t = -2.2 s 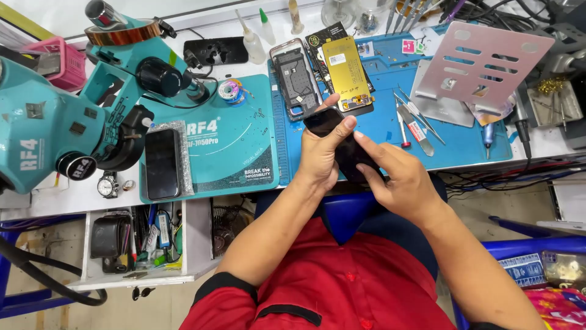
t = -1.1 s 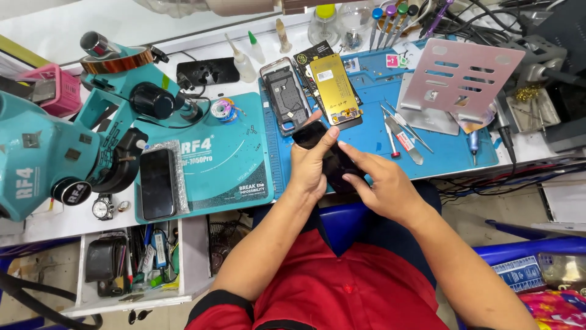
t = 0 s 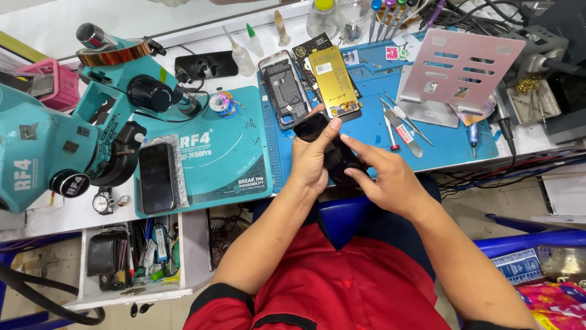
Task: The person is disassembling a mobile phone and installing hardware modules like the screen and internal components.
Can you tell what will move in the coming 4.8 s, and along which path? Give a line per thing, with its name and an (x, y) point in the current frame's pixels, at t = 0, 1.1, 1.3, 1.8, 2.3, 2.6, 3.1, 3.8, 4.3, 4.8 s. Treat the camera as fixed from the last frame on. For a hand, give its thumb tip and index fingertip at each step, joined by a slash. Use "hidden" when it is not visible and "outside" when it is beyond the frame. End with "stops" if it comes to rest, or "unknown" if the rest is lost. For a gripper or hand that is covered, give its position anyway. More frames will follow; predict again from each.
black smartphone: (333, 150) (318, 143) (317, 143) (326, 137) (356, 142) (373, 150) (367, 152) (365, 154) (332, 127) (312, 127)
flat metal pry tool with red label: (404, 134) (401, 130) (403, 127) (414, 138) (402, 144) (428, 150) (386, 172) (406, 152) (419, 138) (393, 138)
left hand: (342, 119)/(325, 104) (324, 137)/(325, 114) (326, 140)/(326, 113) (347, 131)/(333, 125) (381, 156)/(348, 119) (393, 167)/(374, 118) (380, 172)/(382, 132) (374, 170)/(380, 133) (355, 134)/(334, 117) (341, 128)/(309, 117)
right hand: (345, 169)/(339, 136) (412, 154)/(411, 142) (418, 148)/(412, 136) (389, 152)/(390, 134) (386, 147)/(372, 139) (410, 153)/(395, 144) (378, 166)/(390, 172) (376, 167)/(387, 173) (390, 137)/(385, 137) (361, 142)/(372, 137)

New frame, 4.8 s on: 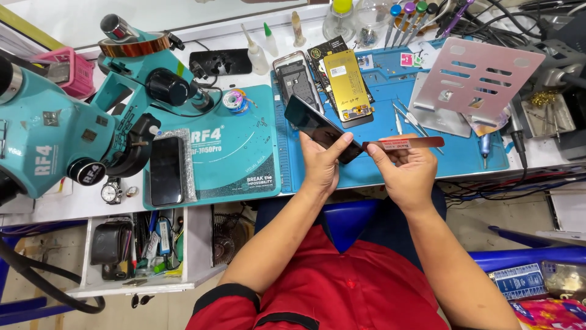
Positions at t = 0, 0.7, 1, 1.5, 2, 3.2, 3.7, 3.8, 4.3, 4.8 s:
black smartphone: (323, 129) (322, 131) (319, 137) (327, 138) (332, 127) (389, 145) (390, 146) (391, 146) (388, 149) (379, 142)
flat metal pry tool with red label: (404, 144) (401, 161) (371, 171) (396, 164) (422, 160) (436, 135) (437, 138) (423, 142) (421, 159) (405, 137)
left hand: (353, 131)/(321, 118) (353, 137)/(320, 120) (352, 138)/(319, 128) (350, 137)/(325, 128) (351, 145)/(326, 123) (401, 155)/(378, 138) (401, 156)/(380, 138) (404, 154)/(380, 140) (401, 151)/(383, 142) (400, 148)/(374, 133)
right hand: (371, 147)/(382, 142) (368, 147)/(377, 155) (365, 155)/(367, 169) (367, 147)/(379, 157) (405, 142)/(412, 154) (399, 134)/(410, 132) (400, 135)/(410, 134) (399, 135)/(405, 138) (401, 136)/(408, 150) (387, 131)/(395, 136)

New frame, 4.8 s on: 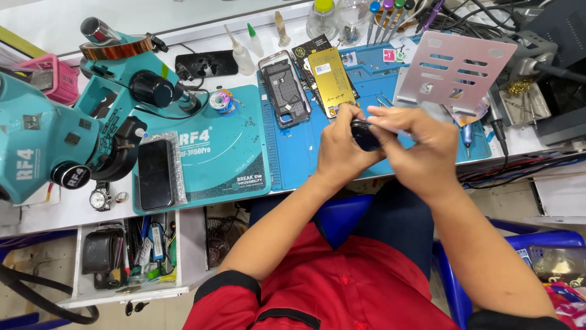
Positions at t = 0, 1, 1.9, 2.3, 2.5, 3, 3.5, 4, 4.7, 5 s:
black smartphone: (364, 135) (359, 133) (334, 130) (336, 136) (342, 139) (338, 137) (339, 139) (337, 138) stops
flat metal pry tool with red label: (388, 127) (384, 165) (368, 145) (384, 131) (410, 125) (390, 139) (398, 133) (411, 134) (400, 149) (387, 154)
left hand: (384, 139)/(359, 125) (378, 133)/(346, 129) (352, 127)/(318, 128) (356, 130)/(318, 132) (351, 125)/(315, 125) (347, 122)/(312, 121) (343, 124)/(308, 118) (337, 121)/(303, 118) stops
right hand: (371, 122)/(379, 127) (378, 139)/(375, 143) (349, 128)/(358, 140) (356, 120)/(367, 127) (369, 116)/(384, 122) (358, 134)/(369, 138) (366, 131)/(378, 131) (380, 136)/(393, 134) (368, 147)/(377, 146) (368, 146)/(373, 150)

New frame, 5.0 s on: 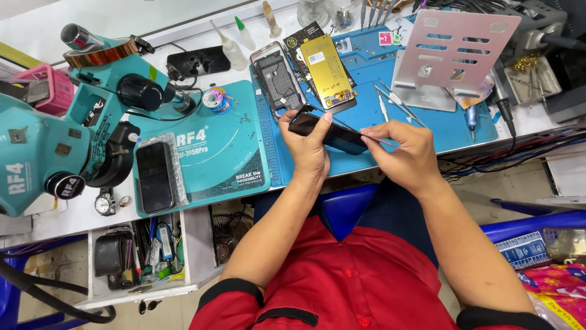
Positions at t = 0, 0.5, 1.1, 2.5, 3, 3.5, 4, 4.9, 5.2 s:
black smartphone: (331, 131) (328, 132) (332, 131) (330, 132) (331, 133) (341, 132) (354, 114) (342, 124) (344, 128)
flat metal pry tool with red label: (386, 143) (364, 166) (410, 132) (377, 170) (414, 136) (396, 117) stops
left hand: (330, 115)/(296, 112) (332, 114)/(295, 112) (329, 113)/(295, 113) (330, 114)/(294, 114) (324, 115)/(292, 116) (359, 127)/(316, 109) (329, 137)/(328, 125) (368, 155)/(317, 104) (375, 161)/(317, 111)
right hand: (366, 136)/(371, 140) (357, 142)/(358, 147) (377, 135)/(387, 134) (372, 147)/(374, 156) (398, 137)/(407, 134) (392, 122)/(395, 96) (372, 122)/(369, 125) (370, 161)/(372, 150) (364, 126)/(360, 95)

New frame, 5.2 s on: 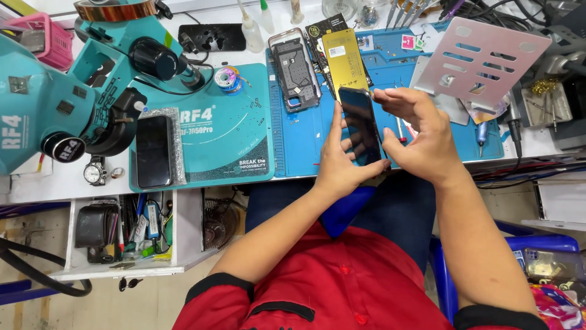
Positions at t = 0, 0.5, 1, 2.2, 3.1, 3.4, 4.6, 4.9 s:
black smartphone: (362, 127) (360, 126) (359, 127) (356, 131) (346, 121) (349, 124) (366, 135) (365, 136)
left hand: (387, 164)/(335, 106) (384, 165)/(336, 107) (385, 165)/(337, 109) (383, 169)/(335, 114) (368, 161)/(326, 101) (369, 163)/(332, 101) (380, 178)/(353, 101) (376, 178)/(354, 103)
right hand: (383, 128)/(385, 95) (376, 129)/(366, 86) (376, 123)/(366, 79) (370, 110)/(358, 86) (346, 148)/(358, 88) (348, 150)/(351, 90) (354, 149)/(353, 88) (357, 150)/(353, 92)

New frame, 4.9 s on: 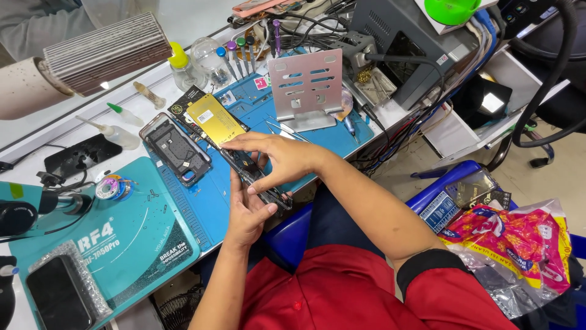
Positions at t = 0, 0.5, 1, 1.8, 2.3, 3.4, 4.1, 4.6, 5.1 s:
black smartphone: (255, 176) (238, 175) (245, 178) (234, 167) (247, 171) (234, 168) (234, 169) stops
left hand: (280, 206)/(234, 153) (229, 187)/(222, 156) (210, 178)/(252, 171) (261, 178)/(212, 155) (257, 175)/(212, 155) (236, 166)/(190, 153) (237, 167)/(192, 155) (236, 169)/(192, 158) (237, 173)/(192, 162)
right hand: (252, 191)/(225, 146) (252, 181)/(244, 151) (258, 187)/(253, 178) (234, 172)/(230, 166) (233, 162)/(227, 160) (279, 176)/(273, 176) (279, 178)/(272, 176) (276, 179)/(272, 178) (278, 182)/(275, 183)

